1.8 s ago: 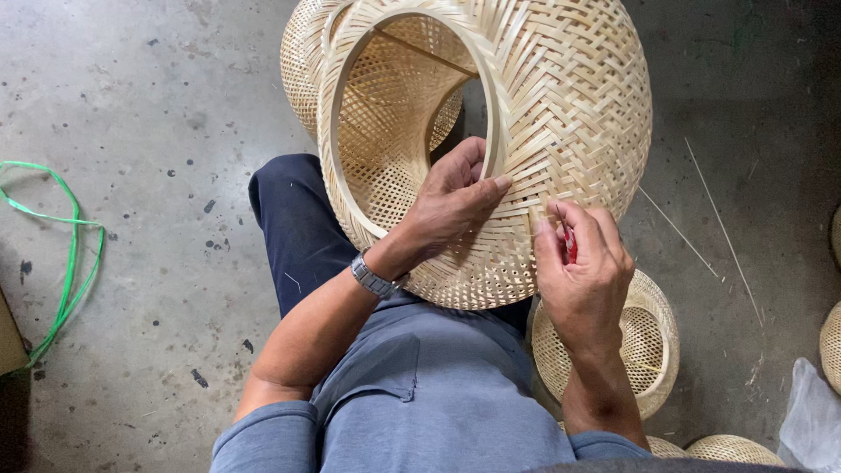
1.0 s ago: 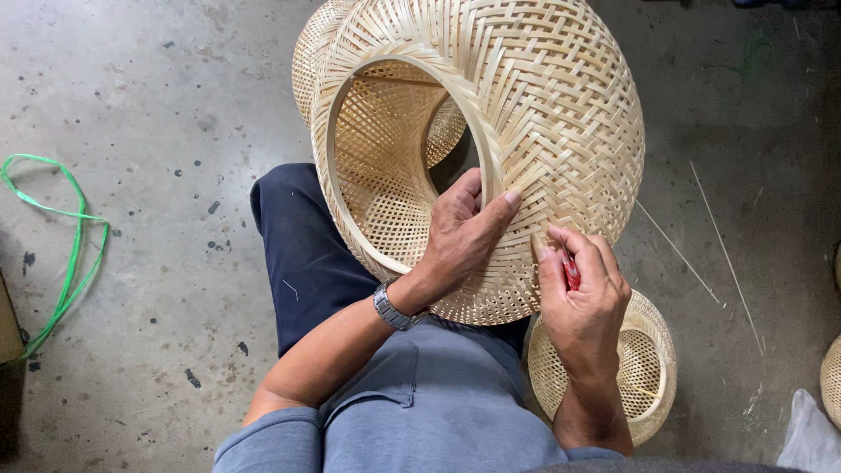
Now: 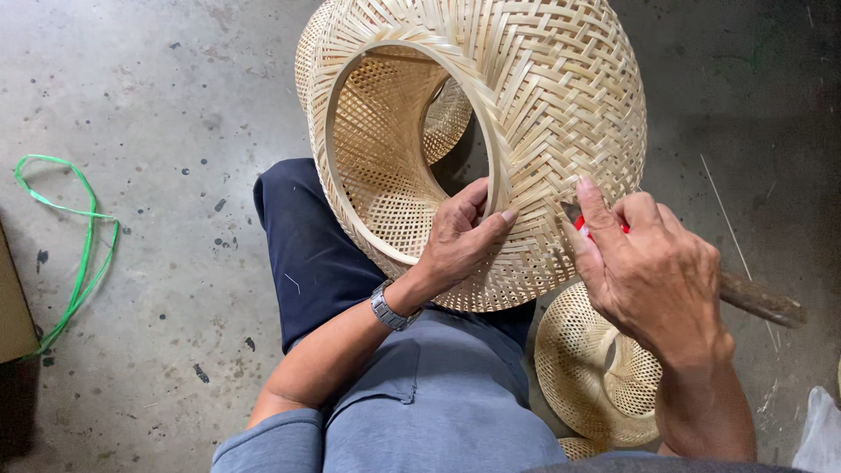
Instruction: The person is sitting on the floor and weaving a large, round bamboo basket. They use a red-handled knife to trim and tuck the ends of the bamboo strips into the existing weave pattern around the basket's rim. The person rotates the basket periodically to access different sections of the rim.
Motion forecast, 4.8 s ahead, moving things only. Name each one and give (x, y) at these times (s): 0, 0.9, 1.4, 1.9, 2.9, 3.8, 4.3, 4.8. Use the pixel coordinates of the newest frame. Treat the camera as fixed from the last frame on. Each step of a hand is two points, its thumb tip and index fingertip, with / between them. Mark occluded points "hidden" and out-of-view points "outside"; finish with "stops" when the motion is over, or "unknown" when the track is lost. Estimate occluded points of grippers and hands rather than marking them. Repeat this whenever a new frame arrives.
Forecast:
knife with red band and long wooden handle: (677, 265) (677, 268) (670, 260) (662, 257) (625, 214) (627, 212) (654, 228) (633, 253)
left hand: (511, 213)/(520, 192) (510, 207)/(523, 178) (505, 196)/(519, 176) (506, 197)/(519, 175) (508, 197)/(521, 174) (502, 202)/(508, 163) (507, 198)/(509, 190) (515, 209)/(515, 196)
right hand: (573, 241)/(585, 188) (563, 239)/(573, 194) (545, 231)/(555, 191) (546, 231)/(552, 189) (529, 213)/(521, 178) (528, 218)/(517, 186) (585, 201)/(629, 154) (581, 227)/(636, 169)

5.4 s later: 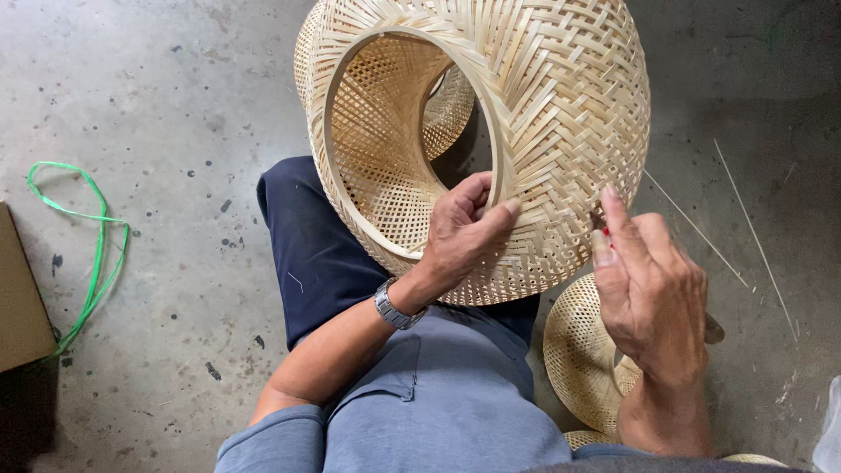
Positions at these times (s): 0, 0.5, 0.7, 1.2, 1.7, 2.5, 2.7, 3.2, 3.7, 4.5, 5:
knife with red band and long wooden handle: (650, 276) (628, 285) (638, 282) (631, 283) (631, 278) (677, 216) (639, 240) (589, 278) (566, 264) (555, 279) (560, 275)
left hand: (513, 204)/(518, 192) (519, 219)/(527, 173) (522, 214)/(530, 176) (521, 218)/(532, 181) (517, 217)/(529, 183) (510, 201)/(526, 178) (486, 176)/(508, 169) (492, 176)/(505, 160) (491, 181)/(512, 164) (484, 172)/(505, 182) (485, 171)/(498, 186)
right hand: (603, 242)/(609, 193) (558, 246)/(579, 198) (546, 248)/(567, 208) (530, 246)/(543, 176) (527, 238)/(524, 183) (657, 202)/(683, 165) (617, 218)/(647, 185) (550, 249)/(563, 217) (524, 236)/(540, 202) (521, 250)/(535, 219) (527, 250)/(535, 216)

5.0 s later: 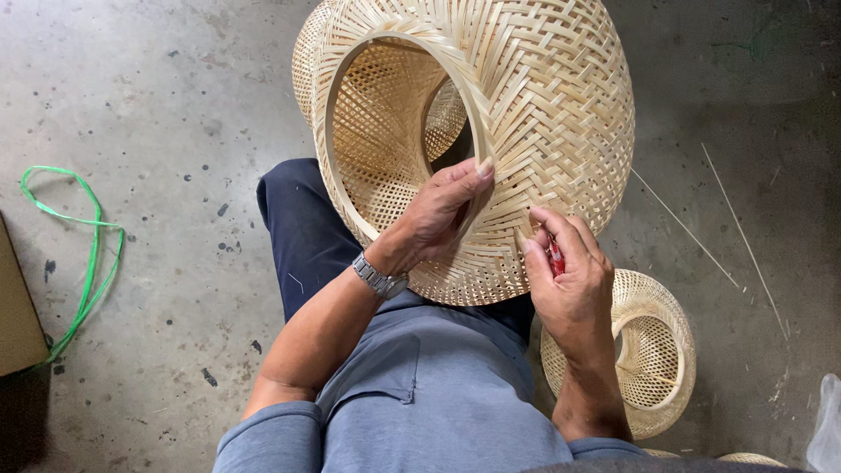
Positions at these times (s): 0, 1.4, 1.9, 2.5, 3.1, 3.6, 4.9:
large round woven bamboo basket: (473, 133) (462, 122) (459, 120) (458, 126) stops
knife with red band and long wooden handle: (560, 267) (596, 250) (591, 239) (599, 227) (618, 206) (613, 194) (618, 197)
left hand: (484, 165)/(497, 181) (511, 186)/(506, 137) (507, 190)/(500, 133) (495, 171)/(509, 162) (496, 177)/(503, 150) (503, 182)/(508, 148) (488, 153)/(503, 148)
right hand: (527, 242)/(534, 208) (530, 240)/(535, 191) (531, 227)/(532, 183) (498, 222)/(517, 160) (542, 195)/(555, 153) (526, 204)/(530, 168) (543, 200)/(557, 160)

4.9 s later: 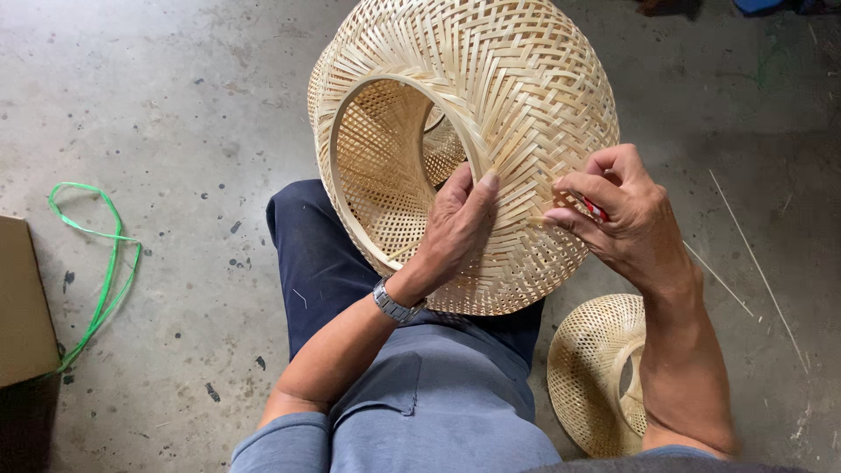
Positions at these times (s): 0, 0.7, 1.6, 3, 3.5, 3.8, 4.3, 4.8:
knife with red band and long wooden handle: (618, 219) (639, 222) (614, 240) (634, 256) (612, 246) (624, 255) (644, 253) (669, 252)
left hand: (491, 177)/(505, 172) (515, 224)/(512, 214) (496, 217)/(502, 195) (507, 150)/(511, 144) (531, 204)/(532, 183) (520, 199)/(526, 186) (489, 192)/(514, 161) (522, 204)/(532, 171)
right hand: (544, 222)/(557, 184) (582, 213)/(627, 143) (554, 223)/(580, 181) (581, 221)/(619, 173) (557, 235)/(555, 189) (567, 220)/(583, 187) (633, 219)/(641, 177) (571, 227)/(586, 179)

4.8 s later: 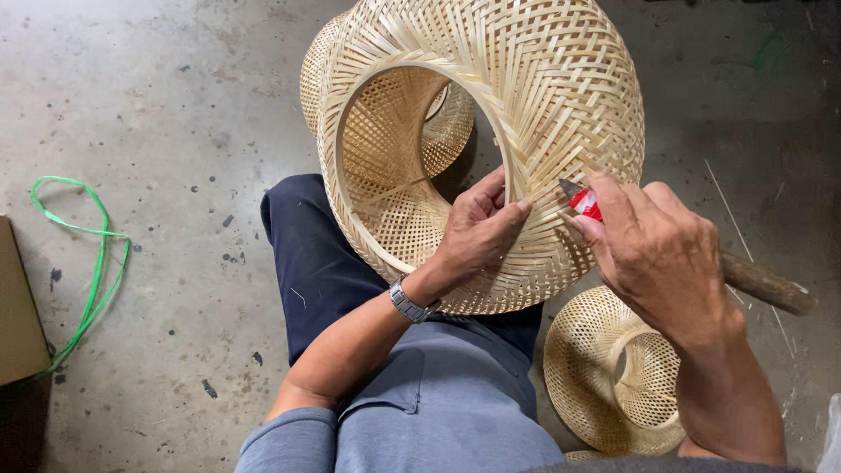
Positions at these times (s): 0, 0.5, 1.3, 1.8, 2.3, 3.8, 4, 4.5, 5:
knife with red band and long wooden handle: (681, 250) (709, 258) (693, 255) (709, 228) (716, 201) (673, 260) (679, 260) (723, 192) (719, 189)
left hand: (528, 200)/(537, 165) (536, 212)/(544, 172) (541, 216)/(546, 176) (540, 216)/(545, 178) (536, 206)/(544, 182) (532, 209)/(542, 193) (536, 209)/(543, 199) (532, 207)/(540, 202) (529, 202)/(539, 209)
right hand: (579, 223)/(596, 175) (581, 223)/(598, 188) (571, 220)/(578, 202) (572, 202)/(571, 190) (576, 188)/(570, 197) (566, 227)/(559, 192) (564, 230)/(550, 200) (561, 205)/(557, 197) (575, 211)/(546, 191)

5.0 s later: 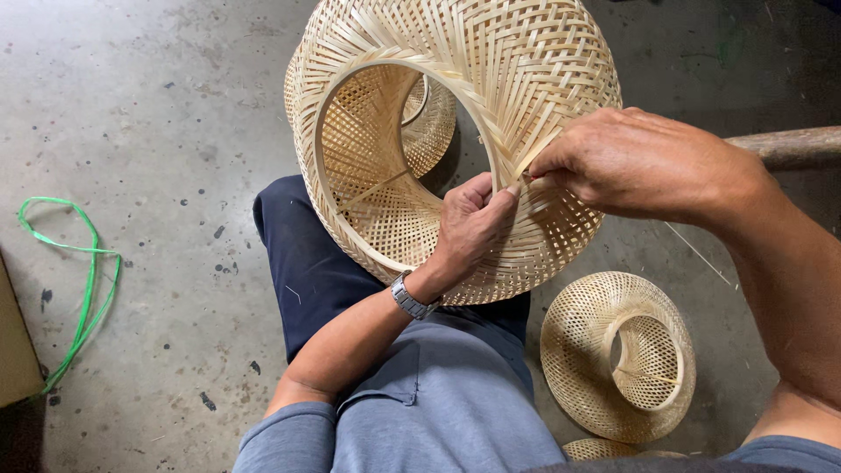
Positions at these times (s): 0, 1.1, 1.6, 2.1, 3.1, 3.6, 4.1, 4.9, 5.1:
knife with red band and long wooden handle: (690, 158) (686, 191) (682, 219) (615, 247) (630, 263) (622, 267) (619, 256) (612, 251) (636, 243)
right hand: (557, 191)/(528, 175) (557, 210)/(533, 183) (566, 205)/(548, 184) (545, 215)/(525, 178) (548, 226)/(534, 189) (548, 223)/(531, 185) (540, 215)/(530, 181) (536, 212)/(530, 177) (546, 219)/(532, 186)

